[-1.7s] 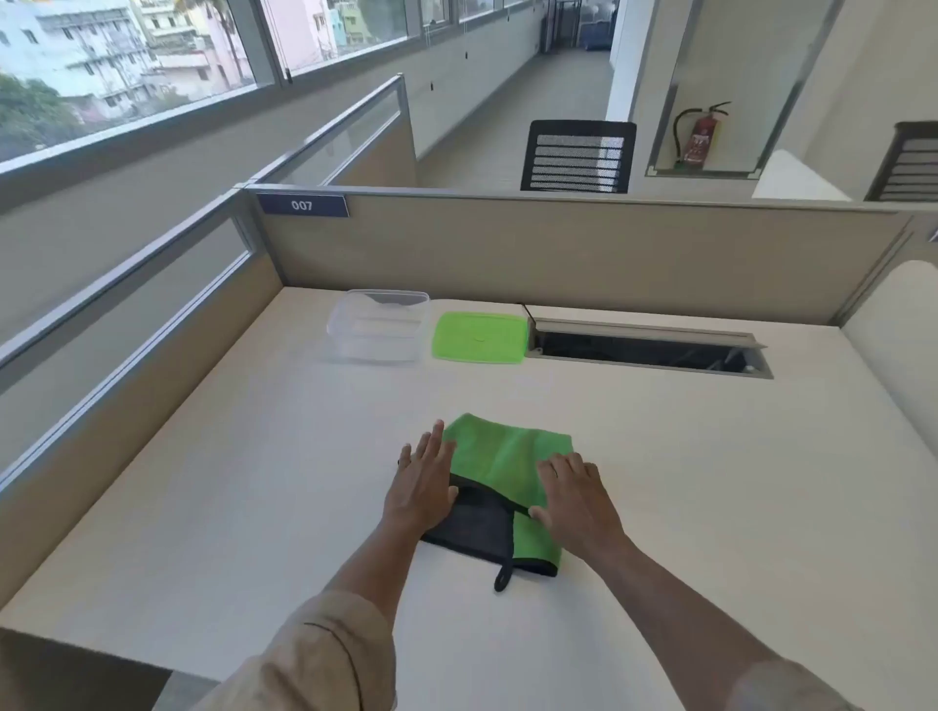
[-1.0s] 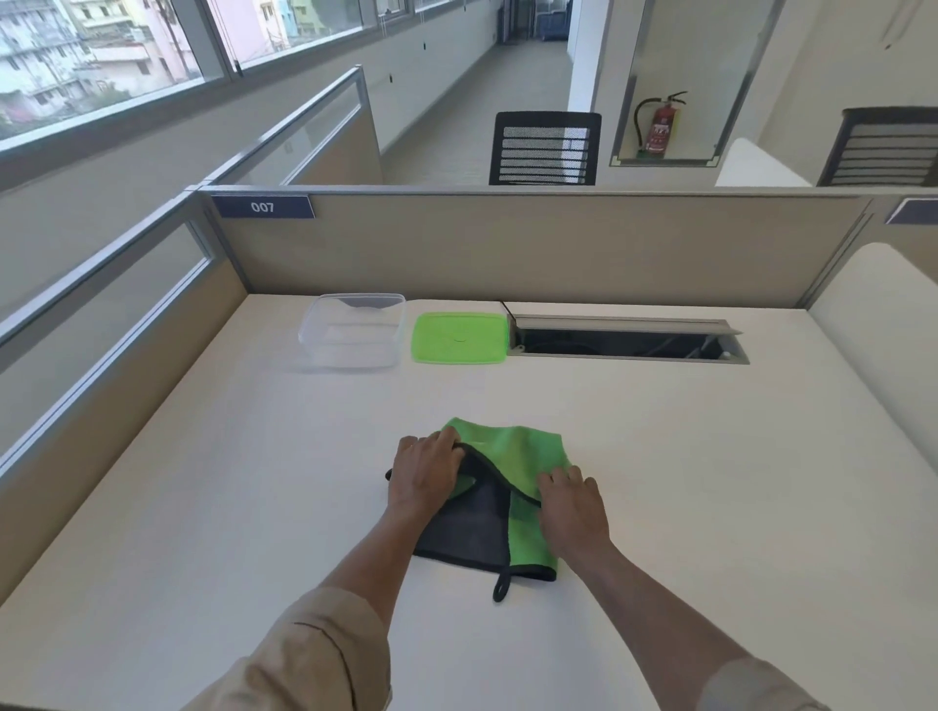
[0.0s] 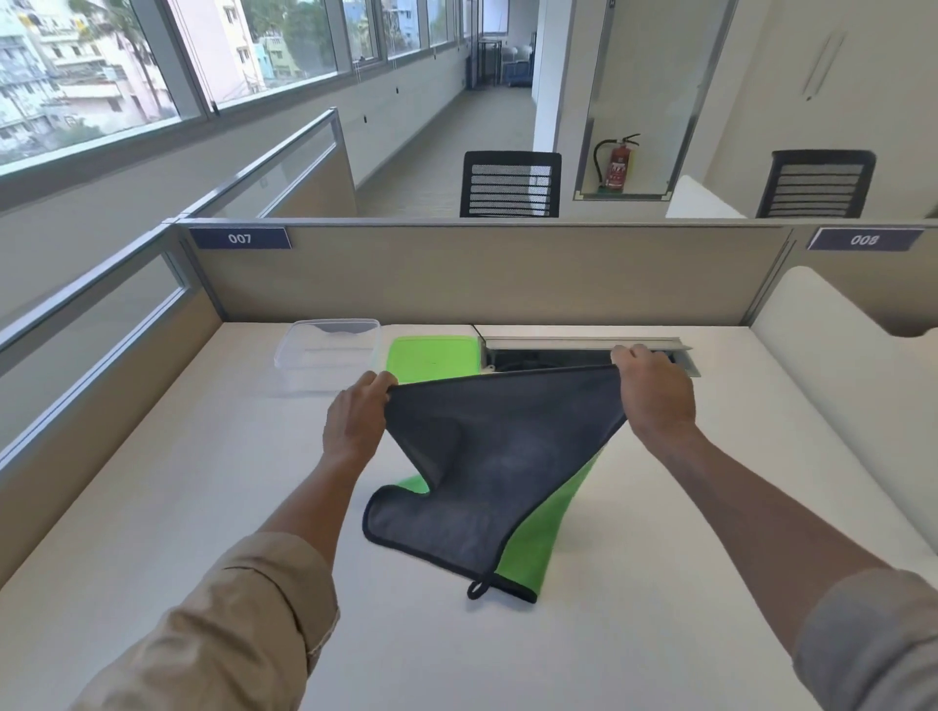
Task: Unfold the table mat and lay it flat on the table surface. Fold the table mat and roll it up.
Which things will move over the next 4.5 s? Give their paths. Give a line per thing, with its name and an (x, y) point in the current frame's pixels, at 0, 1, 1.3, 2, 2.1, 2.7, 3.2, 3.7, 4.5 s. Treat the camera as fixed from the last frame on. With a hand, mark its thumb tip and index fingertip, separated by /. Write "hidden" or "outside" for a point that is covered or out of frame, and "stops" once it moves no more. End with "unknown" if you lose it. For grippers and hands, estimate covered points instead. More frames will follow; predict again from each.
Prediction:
green and dark grey cloth table mat: (491, 469) (479, 476) (476, 478) (485, 446) (490, 442) (487, 463) (525, 329) (505, 428) (523, 458)
left hand: (376, 396)/(391, 390) (407, 386)/(409, 384) (393, 394)/(396, 390) (391, 368)/(392, 368) (391, 369)/(392, 368) (390, 397)/(390, 395) (395, 243)/(394, 239) (382, 449)/(386, 440) (401, 458)/(408, 452)
right hand: (655, 386)/(632, 370) (577, 434)/(546, 406) (566, 434)/(541, 413) (613, 354)/(616, 361) (618, 350)/(618, 355) (598, 389)/(594, 387) (683, 230)/(688, 223) (665, 473)/(659, 467) (649, 460)/(646, 459)

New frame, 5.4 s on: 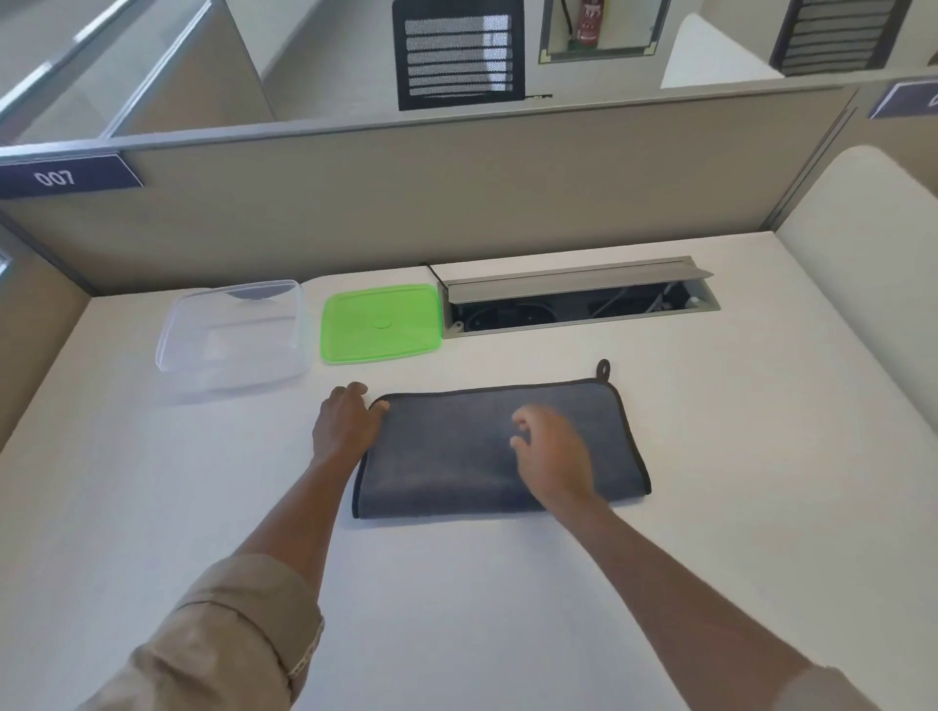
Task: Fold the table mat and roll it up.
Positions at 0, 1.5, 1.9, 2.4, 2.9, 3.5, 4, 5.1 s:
green and dark grey cloth table mat: (498, 449) (553, 462) (559, 454) (555, 451) (549, 452) (546, 465) (544, 450) (551, 427)
left hand: (382, 404)/(363, 395) (574, 361)/(557, 348) (588, 402)/(589, 387) (567, 509)/(543, 454) (497, 532)/(506, 505) (507, 540)/(500, 496) (478, 469)/(474, 479) (521, 421)/(518, 386)
right hand: (507, 448)/(508, 430) (590, 485)/(594, 496) (645, 520)/(655, 493) (593, 521)/(593, 469) (623, 521)/(598, 484) (623, 504)/(610, 495) (598, 453)/(607, 438) (589, 399)/(603, 406)

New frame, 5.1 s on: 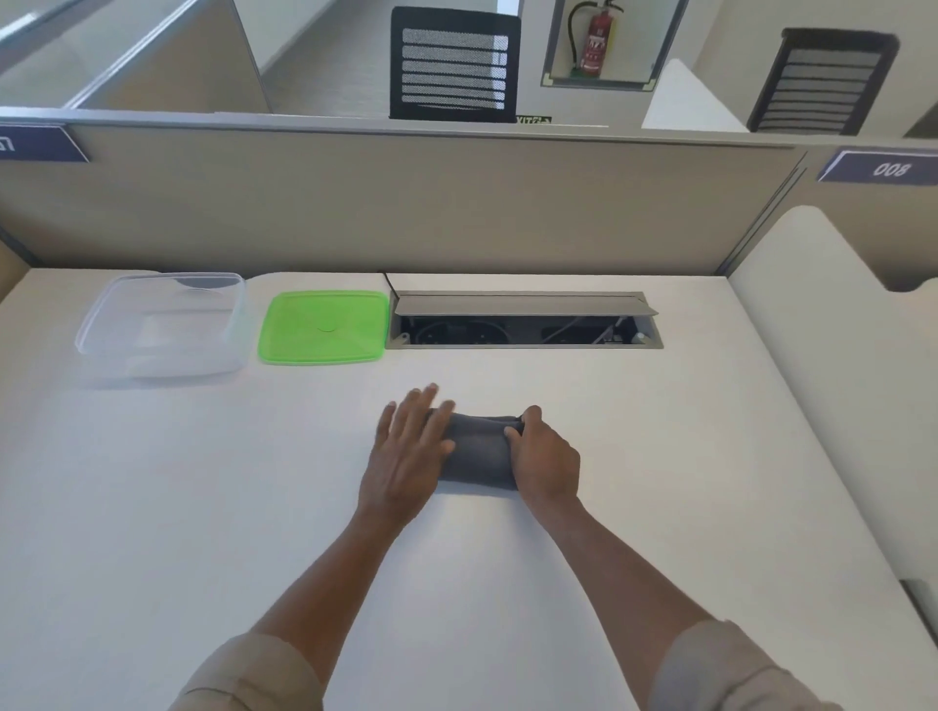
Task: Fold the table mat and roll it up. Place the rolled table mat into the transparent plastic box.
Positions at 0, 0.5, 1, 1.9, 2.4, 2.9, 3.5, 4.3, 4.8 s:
green and dark grey cloth table mat: (472, 450) (461, 449) (461, 459) (306, 440) (172, 322) (184, 306) (201, 329) (143, 322) (162, 322)
left hand: (441, 441)/(443, 406) (454, 449)/(458, 419) (427, 447)/(392, 460) (227, 435)/(244, 414) (75, 302)/(79, 321) (111, 289)/(88, 291) (111, 321)/(116, 312) (179, 311)/(196, 310) (263, 367)/(286, 348)
right hand: (514, 426)/(527, 434) (501, 447)/(530, 441) (497, 464)/(532, 461) (342, 427)/(359, 444) (188, 312)/(237, 293) (191, 296)/(214, 269) (219, 307)/(224, 288) (268, 285)/(257, 277) (389, 352)/(368, 334)

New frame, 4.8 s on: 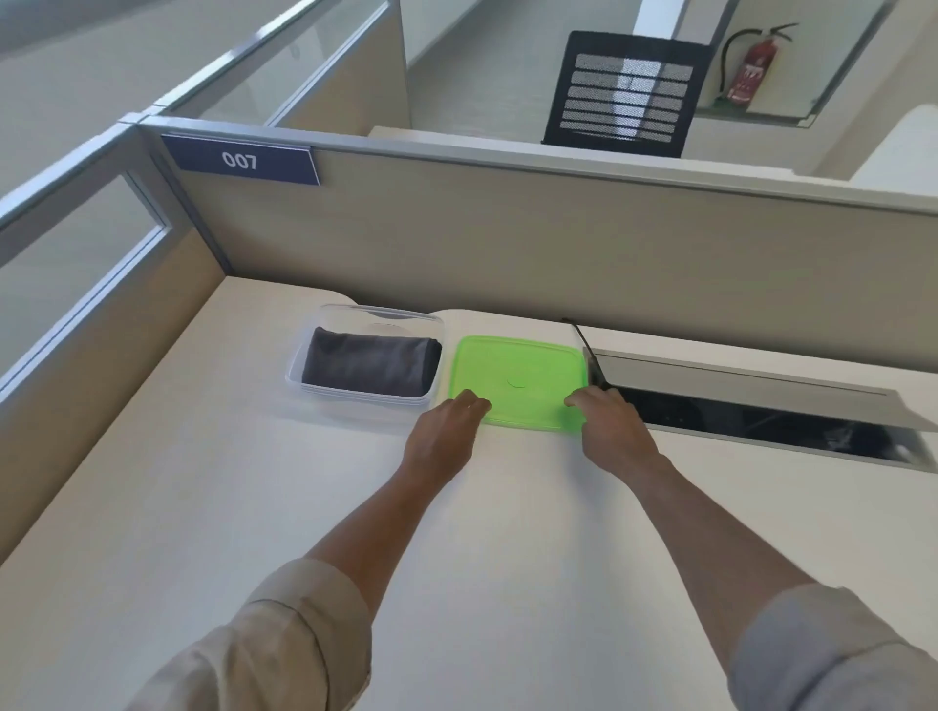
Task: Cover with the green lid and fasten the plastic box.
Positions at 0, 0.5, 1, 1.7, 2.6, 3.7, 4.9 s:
green plastic lid: (517, 383) (520, 387) (555, 397) (424, 362) (376, 346) stops
left hand: (462, 426)/(484, 407) (469, 424)/(483, 424) (489, 414)/(493, 414) (355, 367)/(313, 320) (321, 328)/(299, 303) (313, 345)/(299, 307) (355, 343)/(336, 303)
right hand: (602, 430)/(572, 402) (605, 433)/(580, 407) (644, 418)/(619, 402) (505, 355)/(519, 345) (422, 344)/(444, 325) (422, 340)/(443, 310) (391, 351)/(419, 311)

